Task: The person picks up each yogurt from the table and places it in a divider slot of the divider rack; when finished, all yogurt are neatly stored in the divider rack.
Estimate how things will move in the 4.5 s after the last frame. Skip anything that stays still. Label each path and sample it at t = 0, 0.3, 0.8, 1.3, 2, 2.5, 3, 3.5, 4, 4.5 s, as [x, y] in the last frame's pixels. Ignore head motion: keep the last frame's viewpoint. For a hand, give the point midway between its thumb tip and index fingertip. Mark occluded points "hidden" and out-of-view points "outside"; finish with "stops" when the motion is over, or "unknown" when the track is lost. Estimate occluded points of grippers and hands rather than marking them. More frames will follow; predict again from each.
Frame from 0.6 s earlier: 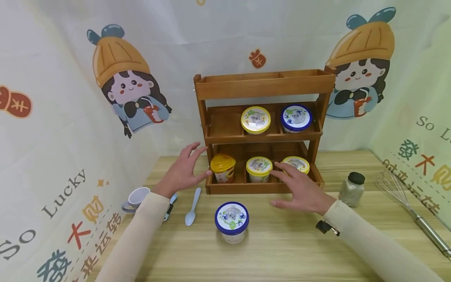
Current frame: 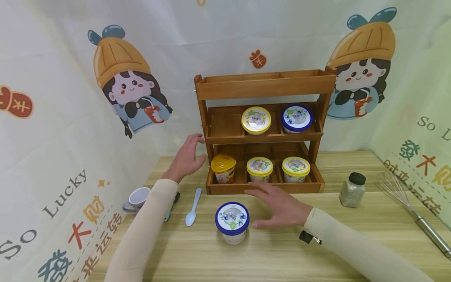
yogurt cup with blue lid: [232, 222] [232, 222] [232, 222] [232, 215] [229, 192] [230, 167] [224, 140] [222, 121] [219, 118] [220, 122]
left hand: [201, 148] [200, 136] [201, 128] stops
right hand: [242, 203] [234, 208] [228, 212] [228, 206] [226, 186] [226, 163] [222, 138] [220, 121] [215, 120] [217, 124]

